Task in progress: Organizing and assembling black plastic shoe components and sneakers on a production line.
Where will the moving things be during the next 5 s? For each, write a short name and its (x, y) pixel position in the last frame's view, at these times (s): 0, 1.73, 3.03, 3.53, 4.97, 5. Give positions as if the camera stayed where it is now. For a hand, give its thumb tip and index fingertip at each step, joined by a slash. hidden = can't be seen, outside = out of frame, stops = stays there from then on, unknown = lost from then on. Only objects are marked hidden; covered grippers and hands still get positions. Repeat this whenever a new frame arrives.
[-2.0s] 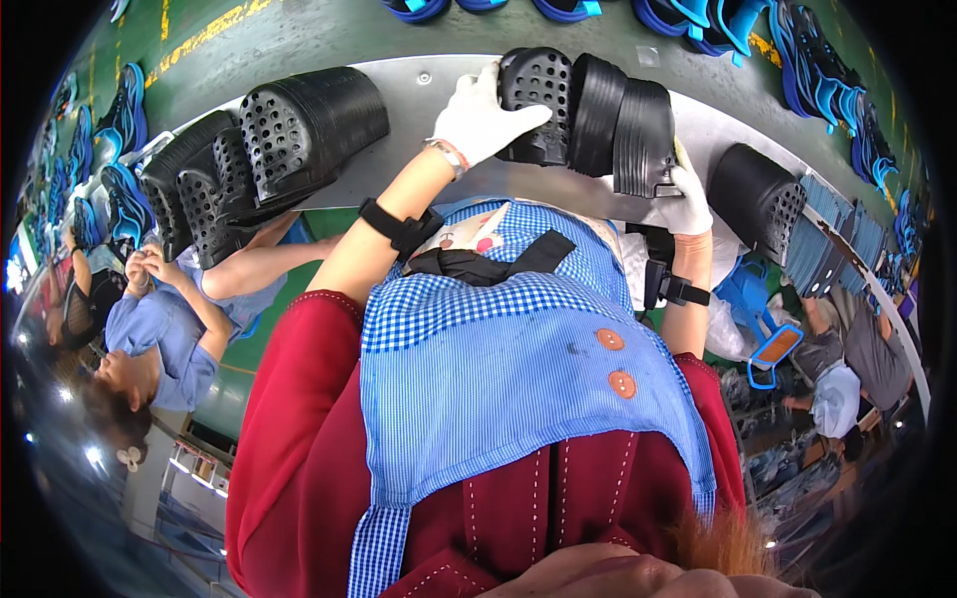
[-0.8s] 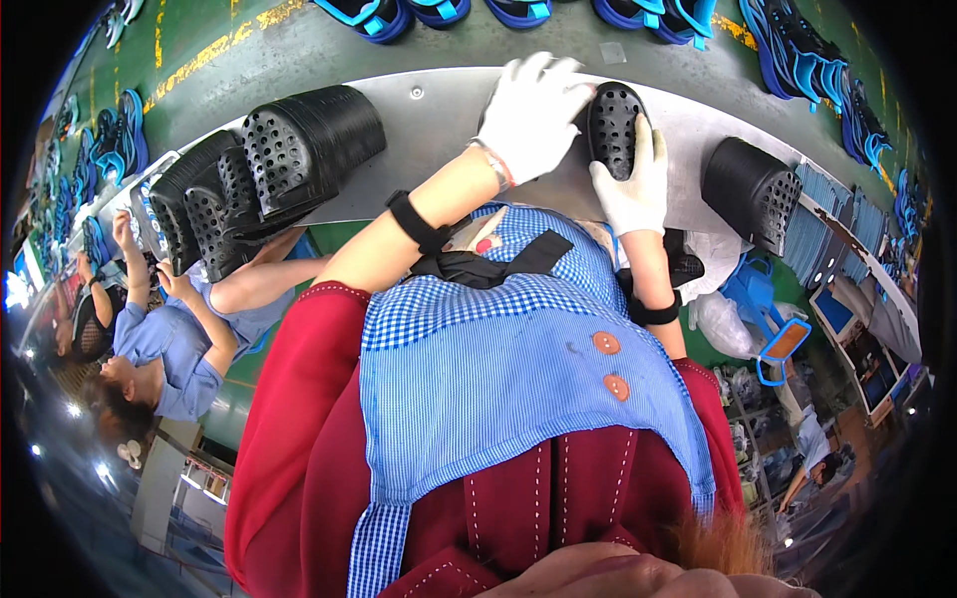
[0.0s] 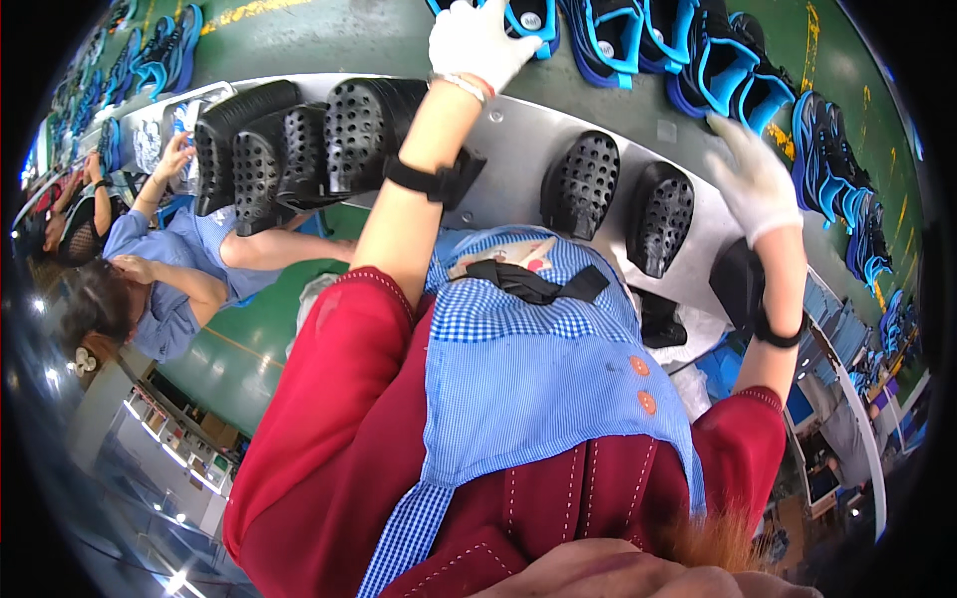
black and blue sneaker: hidden hidden (140, 84) (140, 84) (179, 49) (159, 79)
black and blue sneaker: (456, 9) (490, 0) (565, 3) outside stops
black and blue sneaker: (531, 22) outside (640, 18) (633, 17) outside outside
left hand: (537, 37)/(507, 4) (555, 30)/(529, 3) (585, 55)/(560, 16) (523, 101)/(510, 60) (169, 83)/(169, 87) (176, 83)/(174, 87)
right hand: (715, 153)/(715, 116) (536, 40)/(534, 21) (690, 55)/(702, 62) (653, 58)/(670, 68) (524, 130)/(522, 117) (529, 142)/(528, 127)

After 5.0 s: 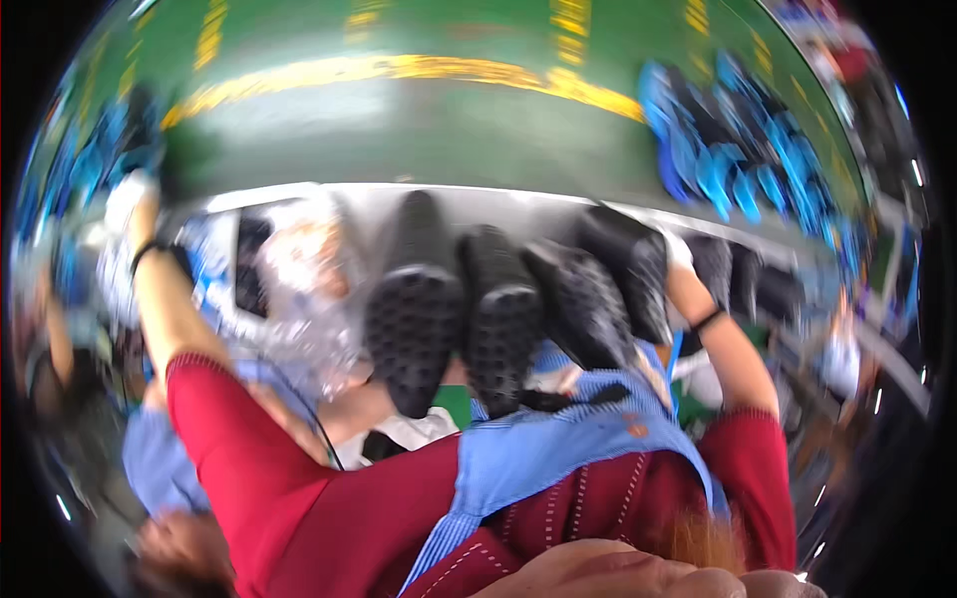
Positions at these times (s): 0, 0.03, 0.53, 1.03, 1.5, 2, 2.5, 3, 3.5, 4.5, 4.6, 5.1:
black and blue sneaker: (138, 138) (111, 191) (221, 67) (591, 98) (615, 112) (579, 111) (588, 106) (671, 175) (671, 175) (552, 74) (555, 70) outside
black perforated shoe insert: hidden hidden hidden hidden hidden hidden (653, 147) (683, 142) (653, 148) hidden hidden hidden
left hand: (129, 198)/(127, 205) (141, 197)/(137, 205) (180, 71)/(205, 65) (617, 120)/(585, 109) (604, 88)/(580, 68) (544, 107)/(535, 85) (559, 93)/(535, 75) (664, 39)/(665, 58) (612, 59)/(587, 66) (593, 192)/(568, 177) (592, 185)/(573, 165) (621, 69)/(593, 55)
right hand: (614, 226)/(603, 212) (624, 237)/(614, 221) (655, 243)/(659, 236) (635, 154)/(627, 145) (619, 129)/(611, 114) (588, 103)/(579, 97) (697, 164)/(680, 134) (720, 168)/(716, 126) (689, 196)/(681, 170) (575, 88)/(557, 77) (590, 73)/(566, 60) (734, 131)/(736, 112)

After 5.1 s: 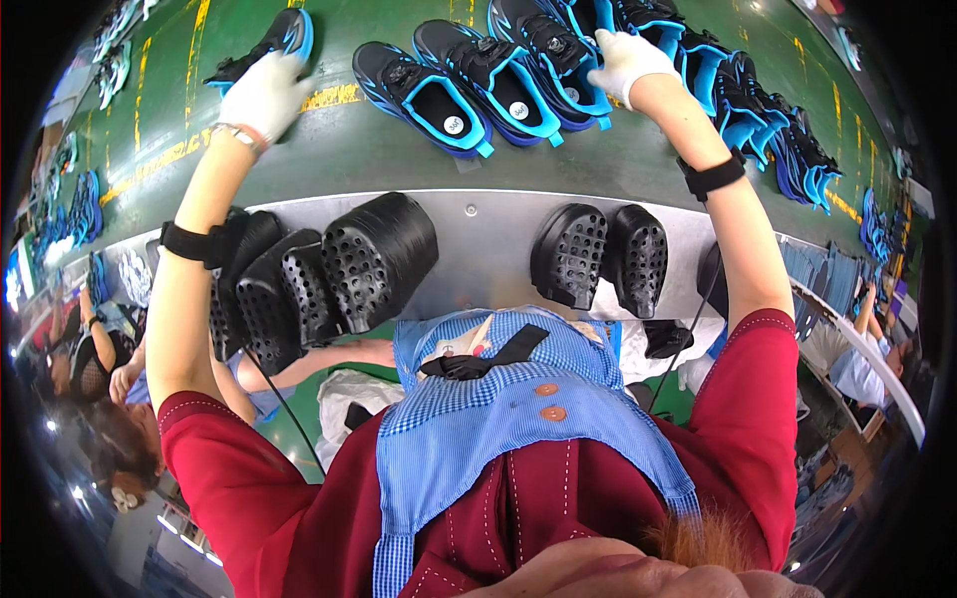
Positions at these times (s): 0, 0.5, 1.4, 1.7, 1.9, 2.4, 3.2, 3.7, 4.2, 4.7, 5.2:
black and blue sneaker: (272, 52) (232, 107) stops
black and blue sneaker: (423, 100) (424, 79) (514, 95) (514, 95) (514, 95) (514, 95) (476, 62) (474, 71) (465, 61) (394, 85) (394, 85)
black and blue sneaker: (486, 82) (520, 97) (549, 66) stops
black and blue sneaker: (550, 63) (591, 99) (622, 71) stops
black perforated shoe insert: hidden hidden (582, 247) (570, 252) (572, 221) (563, 126) hidden hidden hidden hidden hidden
black perforated shoe insert: hidden hidden hidden hidden hidden hidden hidden hidden (652, 256) (669, 270) (571, 167)
left hand: (309, 83)/(302, 79) (506, 82)/(482, 94) (548, 187)/(535, 160) (565, 186)/(588, 189) (558, 156)/(574, 152) (513, 96)/(513, 102) (536, 125)/(532, 122) (522, 120)/(488, 124) (504, 101)/(472, 93) (580, 161)/(560, 100) (569, 138)/(580, 131)
right hand: (583, 62)/(591, 37) (621, 50)/(626, 46) (579, 301)/(594, 258) (587, 315)/(599, 254) (578, 274)/(600, 218) (576, 146)/(598, 140) (486, 74)/(489, 78) (617, 185)/(615, 158) (640, 307)/(661, 272) (654, 328)/(683, 294) (600, 235)/(618, 187)

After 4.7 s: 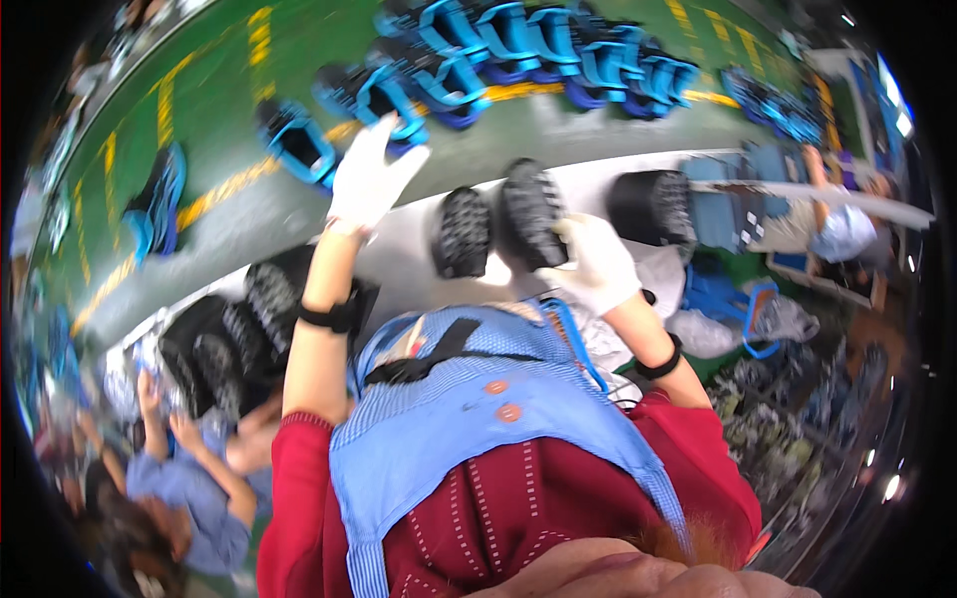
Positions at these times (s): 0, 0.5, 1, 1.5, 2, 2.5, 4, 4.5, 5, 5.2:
black and blue sneaker: (366, 105) (366, 105) (366, 105) (331, 115) (329, 118) (322, 146) (270, 149) stops
black and blue sneaker: (434, 82) (434, 82) (434, 82) (434, 82) (434, 82) (434, 82) (434, 82) (342, 89) (357, 114) (341, 106)
black perforated shoe insert: (534, 212) (397, 161) (380, 154) (361, 118) hidden hidden hidden hidden hidden hidden
black perforated shoe insert: hidden hidden hidden hidden hidden hidden (403, 161) (411, 111) (368, 117) hidden
left hand: (417, 158)/(390, 119) (387, 139)/(404, 134) (363, 144)/(382, 138) (396, 162)/(377, 145) (398, 146)/(396, 143) (337, 176)/(335, 173) (360, 117)/(363, 117) (363, 103)/(330, 83) (341, 88)/(330, 99) (332, 96)/(324, 106)
right hand: (548, 272)/(556, 227) (433, 199)/(444, 160) (403, 163)/(431, 153) (357, 121)/(382, 110) (345, 131)/(355, 128) (389, 188)/(400, 169) (421, 194)/(449, 164) (430, 113)/(451, 105) (375, 115)/(389, 111) (361, 117)/(373, 111)

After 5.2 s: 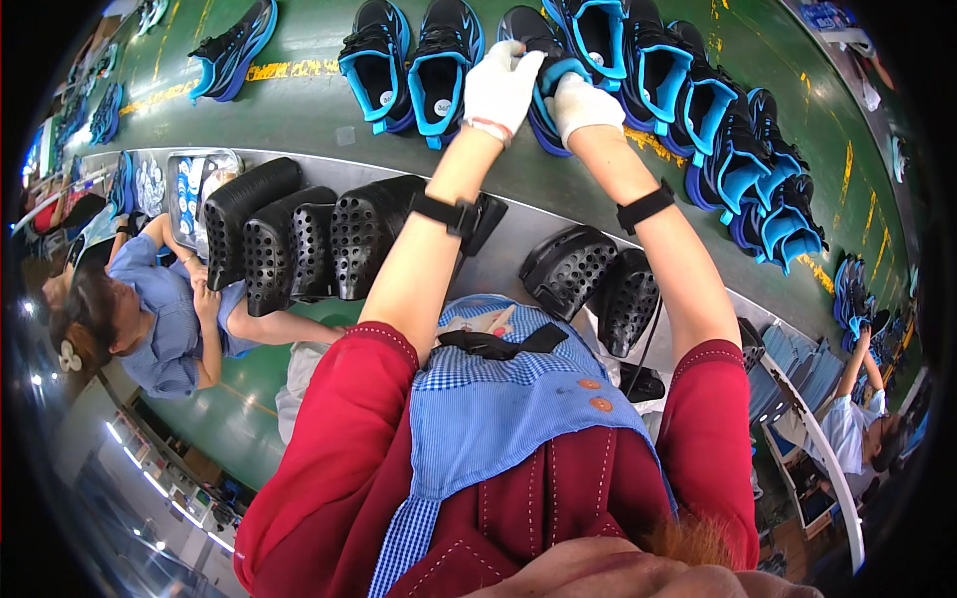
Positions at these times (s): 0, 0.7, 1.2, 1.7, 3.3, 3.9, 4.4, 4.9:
black and blue sneaker: (541, 72) (525, 62) (502, 59) (490, 80) (439, 81) stops
black and blue sneaker: (592, 36) (592, 36) (580, 44) (582, 95) (537, 109) (537, 109) (529, 91) (521, 86)
black and blue sneaker: (653, 67) (653, 67) (653, 67) (648, 95) (612, 102) stops
black perforated shoe insert: hidden hidden hidden hidden (601, 221) (602, 175) (551, 123) hidden
left hand: (541, 59)/(524, 59) (570, 135)/(562, 128) (520, 119)/(508, 97) (505, 115)/(497, 91) (602, 163)/(616, 171) (588, 160)/(592, 163) (574, 182)/(561, 155) (560, 160)/(556, 154)
right hand: (553, 96)/(566, 95) (532, 84)/(542, 86) (574, 74)/(580, 56) (588, 123)/(596, 105) (612, 284)/(639, 239) (623, 211)/(643, 200) (557, 135)/(582, 128) (523, 112)/(536, 114)

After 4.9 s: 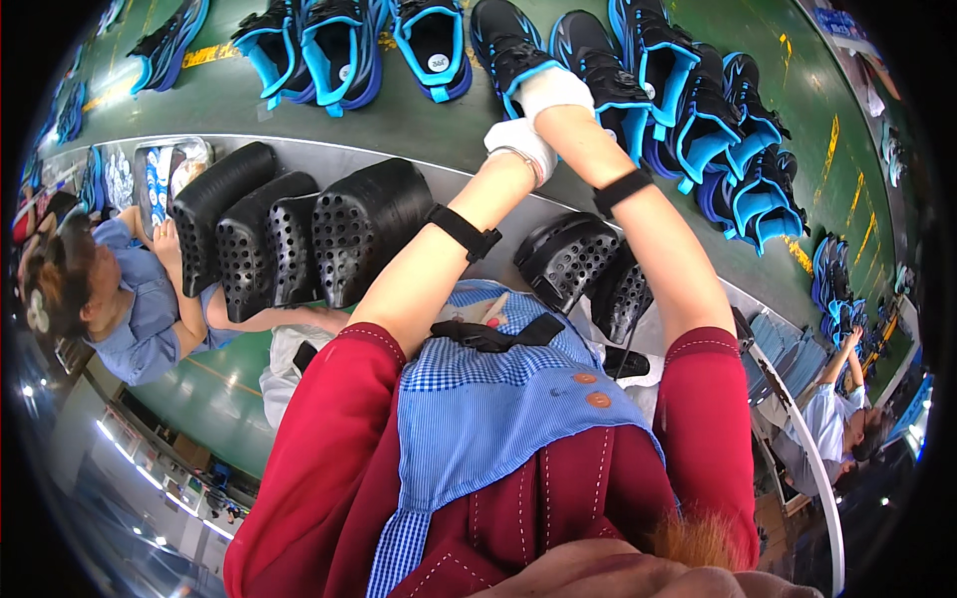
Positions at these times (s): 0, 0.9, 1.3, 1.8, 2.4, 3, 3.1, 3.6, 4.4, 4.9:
black and blue sneaker: (516, 63) (442, 56) stops
black and blue sneaker: (601, 78) (592, 89) (572, 90) (590, 105) (623, 125) (623, 125) (623, 125) (587, 100) (572, 80) (547, 93)
black and blue sneaker: (653, 60) (651, 81) (681, 123) (681, 166) stops
black perforated shoe insert: hidden hidden hidden (578, 256) (597, 276) (615, 226) (607, 224) (604, 165) hidden hidden
left hand: (555, 141)/(549, 135) (615, 166)/(603, 136) (599, 155)/(575, 142) (595, 168)/(579, 160) (628, 191)/(616, 148) (636, 140)/(622, 126) (620, 136)/(604, 123) (578, 180)/(578, 158) (597, 160)/(592, 151) (575, 152)/(554, 128)
right hand: (517, 91)/(531, 93) (631, 111)/(640, 86) (668, 155)/(679, 147) (568, 303)/(589, 271) (595, 331)/(611, 295) (609, 276)/(633, 250) (605, 273)/(626, 249) (624, 190)/(635, 195) (575, 96)/(582, 101) (633, 265)/(648, 238)

